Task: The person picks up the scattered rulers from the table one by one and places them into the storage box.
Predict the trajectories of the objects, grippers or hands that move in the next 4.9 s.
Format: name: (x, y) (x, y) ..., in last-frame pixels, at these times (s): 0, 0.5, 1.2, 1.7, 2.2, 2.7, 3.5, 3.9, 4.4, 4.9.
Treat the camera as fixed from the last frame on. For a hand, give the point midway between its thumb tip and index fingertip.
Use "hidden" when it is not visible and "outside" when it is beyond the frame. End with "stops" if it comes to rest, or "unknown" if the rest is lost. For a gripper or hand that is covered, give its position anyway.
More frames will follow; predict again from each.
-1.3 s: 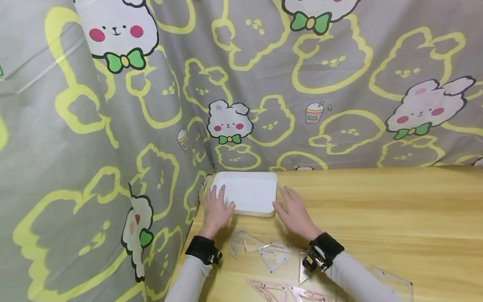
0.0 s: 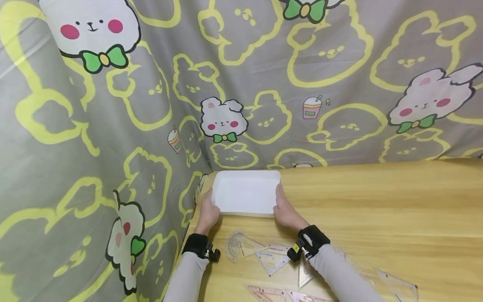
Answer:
white plastic storage tray: (246, 192) (258, 194) (276, 196) (288, 197) (301, 197) (306, 197) stops
left hand: (217, 198) (227, 201) (244, 202) (254, 205) (266, 206) (271, 205) (317, 215) (339, 236) (335, 250) (334, 257)
right hand: (283, 196) (298, 197) (319, 200) (333, 201) (348, 202) (353, 201) (356, 220) (360, 239) (351, 249) (348, 250)

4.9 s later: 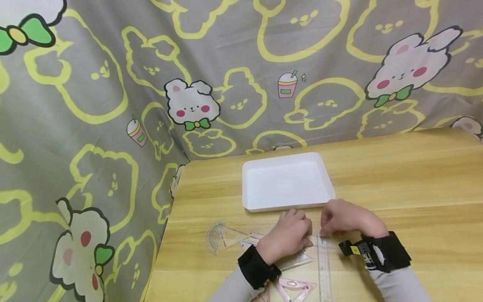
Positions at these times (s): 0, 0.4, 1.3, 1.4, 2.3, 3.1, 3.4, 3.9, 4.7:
clear thin straight ruler: (327, 240) (323, 238) (314, 215) (313, 212) (304, 194) (304, 200) (304, 201) stops
left hand: (315, 243) (312, 235) (306, 214) (305, 213) (295, 194) (291, 201) (291, 203) (291, 204) (296, 197)
right hand: (328, 234) (329, 232) (329, 212) (330, 211) (328, 190) (327, 196) (328, 197) (328, 198) (329, 188)

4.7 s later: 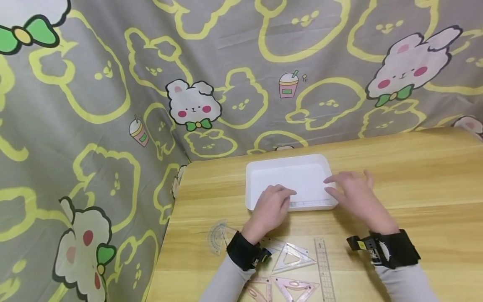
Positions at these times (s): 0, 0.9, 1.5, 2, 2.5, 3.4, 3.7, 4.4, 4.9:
clear straight ruler with dark markings: (325, 271) (333, 278) (337, 273) (323, 236) (313, 221) (296, 197) (294, 198) (285, 203) (283, 204)
left hand: (298, 197) (338, 274) (335, 270) (327, 237) (314, 225) (288, 197) (286, 198) (279, 200) (276, 201)
right hand: (330, 187) (327, 212) (330, 215) (331, 227) (329, 228) (317, 195) (312, 194) (306, 198) (307, 196)

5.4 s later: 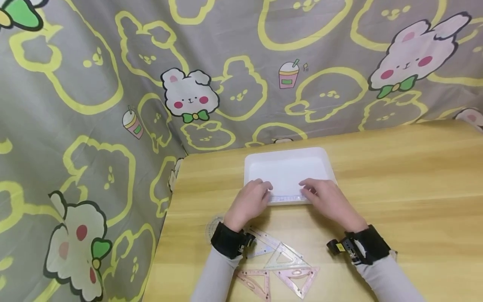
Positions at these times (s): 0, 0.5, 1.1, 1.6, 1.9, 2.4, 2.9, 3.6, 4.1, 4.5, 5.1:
clear straight ruler with dark markings: (281, 198) (272, 200) stops
clear ruler with blue dots: (276, 243) (276, 243) (270, 254) (269, 250) (271, 252) (277, 251) (279, 250) (281, 236) (286, 214) (305, 194) (317, 179)
left hand: (276, 192) (272, 222) (280, 236) (276, 237) (279, 237) (276, 245) (279, 244) (279, 236) (283, 219) (300, 207) (320, 181)
right hand: (306, 188) (284, 223) (282, 246) (282, 247) (287, 247) (293, 246) (297, 245) (301, 237) (304, 217) (320, 186) (327, 171)

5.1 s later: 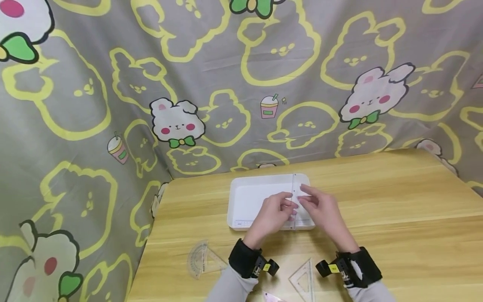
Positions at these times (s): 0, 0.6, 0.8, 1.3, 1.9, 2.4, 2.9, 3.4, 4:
left hand: (299, 202) (303, 198) (303, 200) (304, 200) (303, 202) (304, 203) (302, 194) (307, 215) (314, 283)
right hand: (306, 193) (311, 195) (310, 196) (307, 196) (310, 195) (311, 194) (316, 189) (308, 223) (313, 254)

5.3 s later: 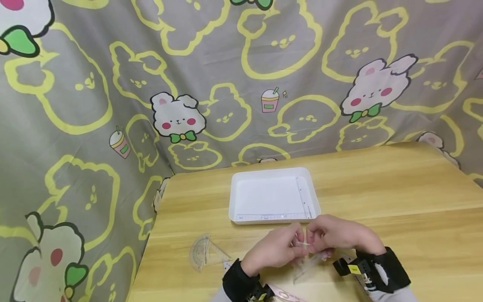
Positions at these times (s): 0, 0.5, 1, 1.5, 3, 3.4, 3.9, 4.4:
clear triangular set square: (306, 258) (299, 233) (296, 200) (293, 193) (292, 199) (294, 200) stops
left hand: (311, 249) (303, 219) (298, 193) (293, 185) (290, 190) (294, 194) (304, 199) (299, 201)
right hand: (317, 251) (316, 225) (308, 186) (307, 177) stops

